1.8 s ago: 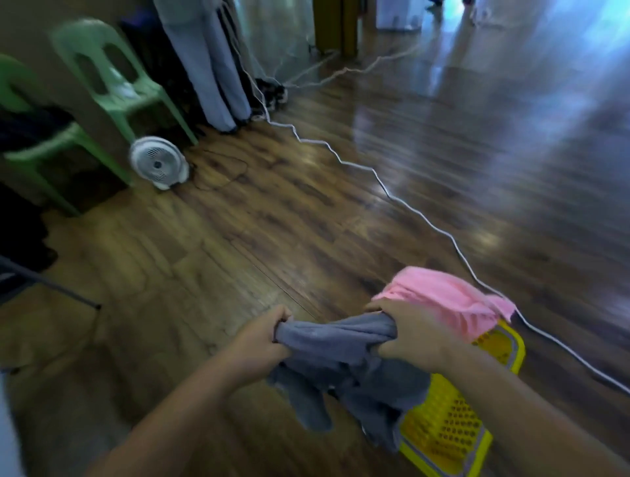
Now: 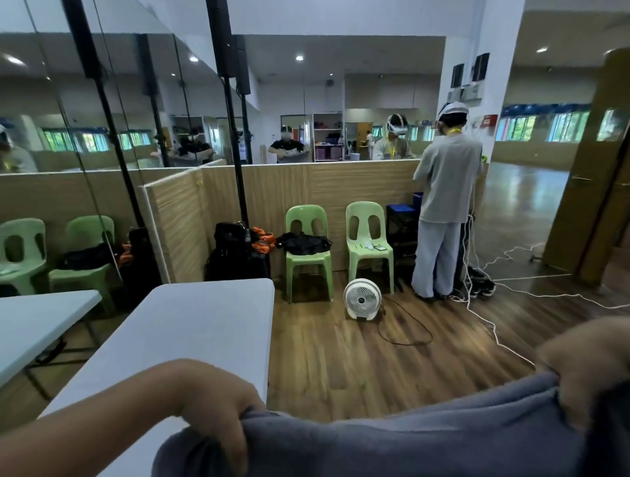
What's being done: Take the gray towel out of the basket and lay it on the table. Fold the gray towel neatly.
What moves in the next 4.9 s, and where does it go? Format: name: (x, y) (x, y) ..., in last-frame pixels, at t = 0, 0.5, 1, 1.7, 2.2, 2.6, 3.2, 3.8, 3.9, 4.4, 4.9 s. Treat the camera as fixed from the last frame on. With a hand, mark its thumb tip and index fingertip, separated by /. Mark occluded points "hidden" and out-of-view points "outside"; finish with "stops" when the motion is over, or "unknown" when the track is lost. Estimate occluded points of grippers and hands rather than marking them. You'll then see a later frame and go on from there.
gray towel: (394, 445) (253, 328) (144, 236) (125, 444) outside outside outside (150, 471) (149, 468) outside (128, 461)

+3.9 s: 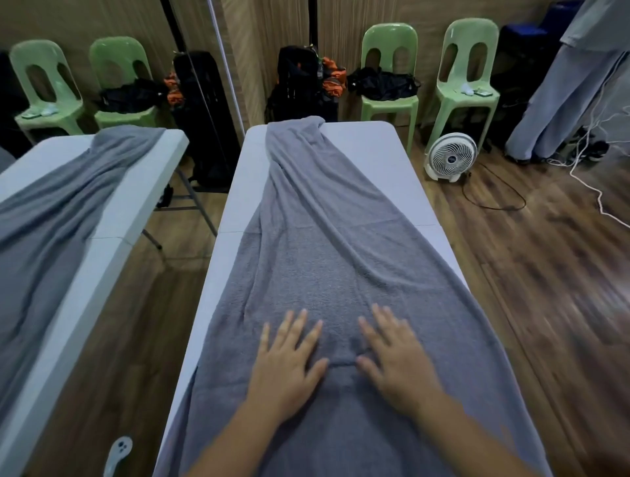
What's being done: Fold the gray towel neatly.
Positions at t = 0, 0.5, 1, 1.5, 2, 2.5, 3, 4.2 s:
gray towel: (340, 305) (343, 315) (318, 298) (318, 298) (318, 298) (318, 298) (311, 276) (328, 244)
left hand: (324, 359)/(318, 323) (297, 391)/(295, 352) (365, 380)/(341, 339) (416, 375)/(371, 348) (404, 274)/(358, 265) (394, 213)/(368, 215) (396, 191)/(372, 194) (368, 182)/(359, 183)
right hand: (360, 356)/(363, 317) (424, 380)/(428, 345) (470, 328)/(453, 294) (470, 283)/(442, 256) (406, 222)/(387, 207) (372, 186)/(354, 179) (356, 154)/(337, 156) (358, 139)/(357, 143)

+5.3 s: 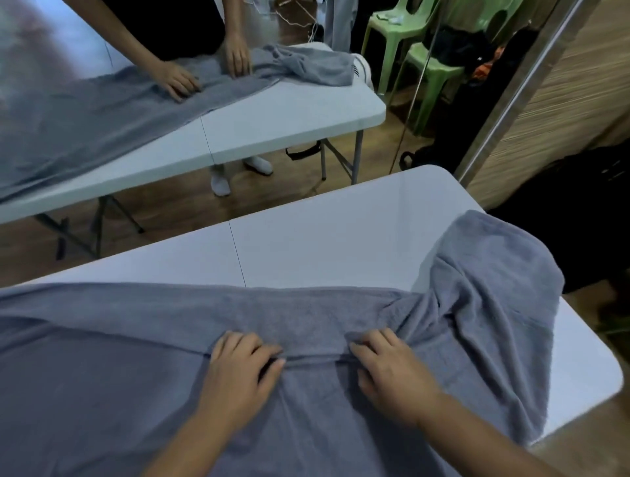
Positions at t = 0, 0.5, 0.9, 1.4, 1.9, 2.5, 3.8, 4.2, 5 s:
gray towel: (290, 364) (312, 366) (336, 339) (366, 304) (355, 264) (364, 271) (375, 307) (334, 325) (188, 340)
left hand: (282, 357)/(279, 352) (340, 289)/(337, 281) (339, 257)/(339, 259) (331, 224)/(335, 226) (309, 166)/(311, 165) (491, 335)/(496, 307) (473, 367)/(474, 339) (405, 378)/(395, 336) (29, 300)/(37, 279)
right hand: (363, 365)/(358, 349) (384, 289)/(384, 284) (410, 268)/(412, 263) (484, 236)/(504, 220) (501, 140)/(504, 130) (544, 261)/(548, 266) (552, 301)/(553, 281) (479, 283)/(476, 258) (160, 290)/(190, 264)

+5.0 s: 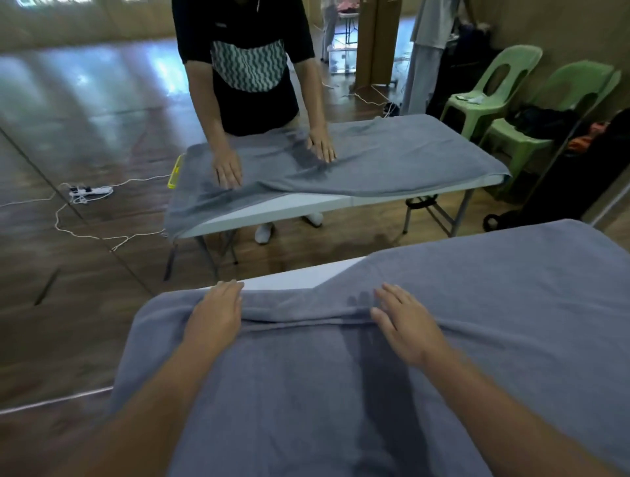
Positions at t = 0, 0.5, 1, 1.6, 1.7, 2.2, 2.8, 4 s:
gray towel: (374, 359) (333, 337) (334, 348) (332, 422) (332, 422) (332, 422) (332, 422) (269, 414)
left hand: (236, 300)/(238, 283) (231, 284)/(231, 286) (285, 328)/(282, 300) (246, 455)/(240, 392) outside/(228, 423) outside outside/(159, 447) (118, 350)/(124, 345)
right hand: (369, 303)/(374, 286) (355, 283)/(362, 258) (316, 323)/(325, 291) (280, 458)/(298, 399) outside/(295, 436) outside outside outside

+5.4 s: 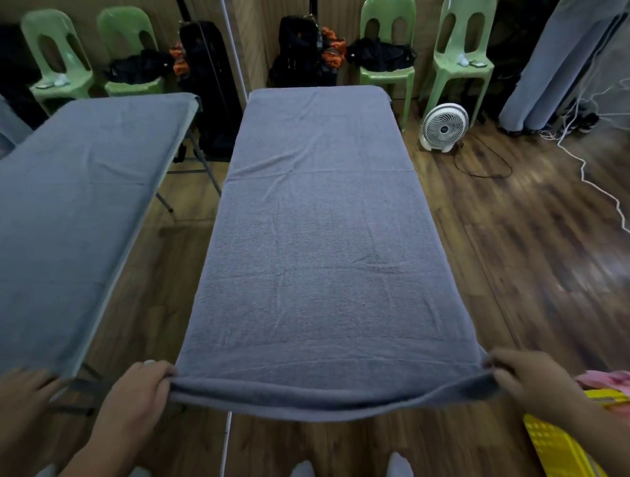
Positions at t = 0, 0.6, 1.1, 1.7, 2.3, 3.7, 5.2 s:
gray towel: (323, 246) (321, 234) (320, 232) (320, 234) (321, 215) (322, 210) (322, 219)
left hand: (165, 374)/(173, 377) (212, 340)/(216, 326) (238, 298)/(243, 286) (215, 377)/(220, 339) (219, 295)/(220, 281) (215, 305)/(219, 304) (230, 308)/(238, 286)
right hand: (495, 369)/(485, 367) (470, 315)/(469, 322) (427, 286)/(429, 273) (439, 358)/(435, 326) (429, 280)/(424, 275) (450, 299)/(440, 294) (424, 304)/(409, 282)

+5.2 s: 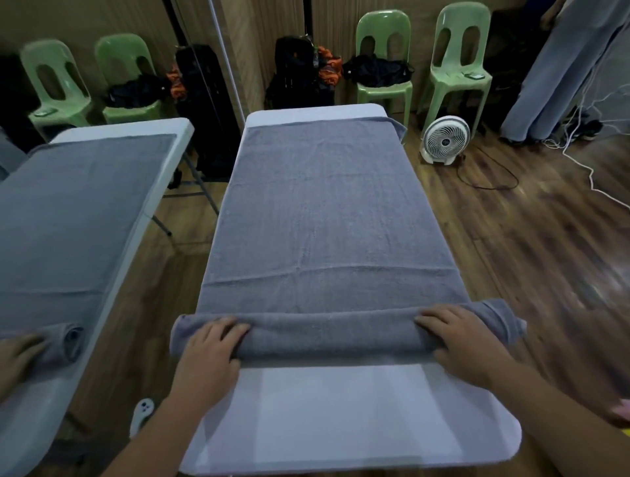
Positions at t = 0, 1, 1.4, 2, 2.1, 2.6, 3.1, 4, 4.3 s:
gray towel: (327, 251) (330, 252) (329, 259) (332, 275) (334, 276) (335, 264) (338, 279) (343, 285) (344, 287)
left hand: (226, 360)/(235, 333) (214, 352)/(219, 341) (211, 331)/(210, 327) (208, 356)/(212, 358) (208, 350)/(209, 353) (226, 345)/(231, 326) (222, 315)/(217, 306) (238, 315)/(237, 302) (240, 330)/(243, 318)
right hand: (448, 351)/(428, 323) (451, 349)/(439, 335) (454, 314)/(454, 313) (462, 348)/(468, 349) (463, 336)/(469, 337) (451, 335)/(437, 317) (448, 297)/(448, 294) (432, 312)/(428, 292) (438, 327)/(428, 314)

